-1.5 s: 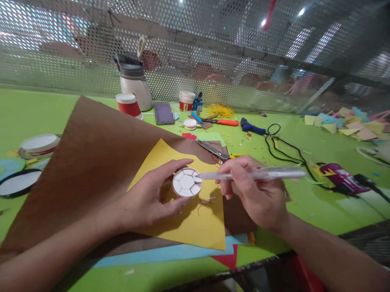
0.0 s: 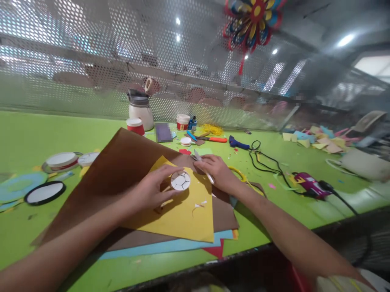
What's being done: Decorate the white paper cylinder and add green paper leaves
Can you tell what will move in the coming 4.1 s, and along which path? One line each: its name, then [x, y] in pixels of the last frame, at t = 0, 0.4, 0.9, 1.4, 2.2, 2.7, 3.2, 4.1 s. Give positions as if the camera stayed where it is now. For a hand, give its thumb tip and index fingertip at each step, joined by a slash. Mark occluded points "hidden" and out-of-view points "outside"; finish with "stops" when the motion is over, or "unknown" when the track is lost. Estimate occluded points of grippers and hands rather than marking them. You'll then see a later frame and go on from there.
white paper cylinder with red band: [180, 181] [179, 181] [184, 187] [185, 190] [169, 168] [170, 170] [174, 179] [179, 187]
clear silver pen: [204, 166] [197, 171] [196, 166] [198, 165] stops
yellow paper sheet: [179, 204] [179, 204] [179, 204] [179, 204] [173, 207] [174, 197] [182, 193] [182, 193]
left hand: [182, 191]/[185, 173] [180, 190]/[182, 171] [183, 197]/[186, 176] [186, 199]/[187, 177] [173, 170]/[170, 161] [175, 172]/[171, 164] [179, 181]/[176, 173] [182, 194]/[181, 178]
right hand: [202, 173]/[194, 166] [209, 161]/[200, 153] [203, 174]/[203, 175] [205, 171]/[205, 174] [194, 215]/[191, 204] [208, 259]/[196, 213] [206, 215]/[203, 196] [199, 195]/[202, 187]

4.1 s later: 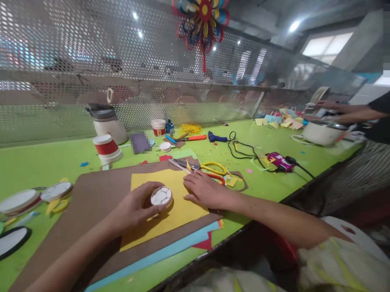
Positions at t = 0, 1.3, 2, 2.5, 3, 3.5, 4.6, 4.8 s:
white paper cylinder with red band: [161, 197] [170, 202] [171, 199] [172, 194] [167, 190] [167, 193] [164, 195] [164, 196]
left hand: [165, 204]/[163, 188] [171, 212]/[173, 190] [175, 212]/[171, 188] [172, 206]/[172, 186] [169, 201]/[166, 177] [168, 197]/[169, 190] [170, 200]/[170, 188] [170, 202]/[171, 187]
right hand: [184, 199]/[186, 190] [196, 171]/[190, 169] [174, 194]/[175, 195] [175, 191]/[174, 187] [172, 193]/[169, 181] [170, 202]/[168, 190] [176, 200]/[169, 192] [175, 200]/[170, 194]

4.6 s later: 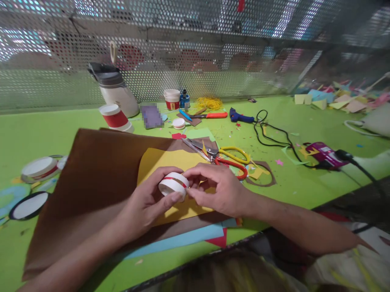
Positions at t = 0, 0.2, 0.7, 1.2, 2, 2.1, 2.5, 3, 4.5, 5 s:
white paper cylinder with red band: [174, 186] [174, 186] [175, 187] [175, 188] [174, 189] [174, 189] [177, 179] stops
left hand: [181, 192]/[182, 176] [181, 195]/[183, 175] [182, 194]/[184, 178] [181, 194]/[183, 183] [181, 192]/[185, 182] [182, 193]/[186, 182] [185, 183]/[181, 168] [178, 186]/[181, 161] [179, 186]/[178, 172] [178, 182]/[181, 167]
right hand: [188, 193]/[180, 183] [188, 194]/[181, 185] [187, 197]/[178, 186] [186, 198]/[179, 189] [186, 203]/[176, 188] [186, 203]/[175, 189] [185, 191]/[180, 178] [185, 196]/[177, 163] [184, 197]/[178, 167] [183, 196]/[178, 168]

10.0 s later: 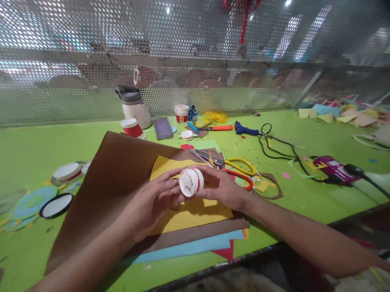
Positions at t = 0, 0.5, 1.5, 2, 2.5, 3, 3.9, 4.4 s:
white paper cylinder with red band: [191, 182] [185, 178] [189, 184] [191, 189] [192, 189] [193, 190] [191, 185] [191, 184]
left hand: [180, 182]/[188, 169] [181, 178]/[186, 170] [180, 181]/[187, 183] [185, 184]/[187, 187] [185, 187]/[192, 173] stops
right hand: [197, 199]/[188, 170] [199, 190]/[191, 164] [199, 186]/[195, 169] [203, 185]/[193, 181] [203, 184]/[195, 181] [205, 185]/[196, 181] [192, 202]/[193, 171] [192, 201]/[192, 172]

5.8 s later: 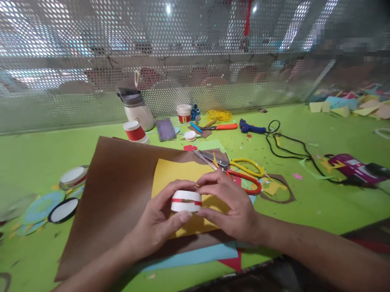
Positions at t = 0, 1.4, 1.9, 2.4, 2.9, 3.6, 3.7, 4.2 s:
white paper cylinder with red band: [186, 202] [189, 197] [193, 204] [193, 204] [193, 206] stops
left hand: [189, 212]/[195, 187] [192, 211]/[193, 194] [185, 197]/[197, 184] [182, 196]/[198, 187] [181, 198]/[197, 190] [182, 205]/[196, 186] [182, 206]/[197, 185] [181, 203]/[197, 183]
right hand: [198, 214]/[196, 195] [205, 203]/[206, 205] [206, 204]/[211, 209] [208, 205]/[209, 208] [208, 209]/[208, 210] [210, 218]/[209, 218] [209, 220]/[209, 218] [211, 218]/[211, 219]

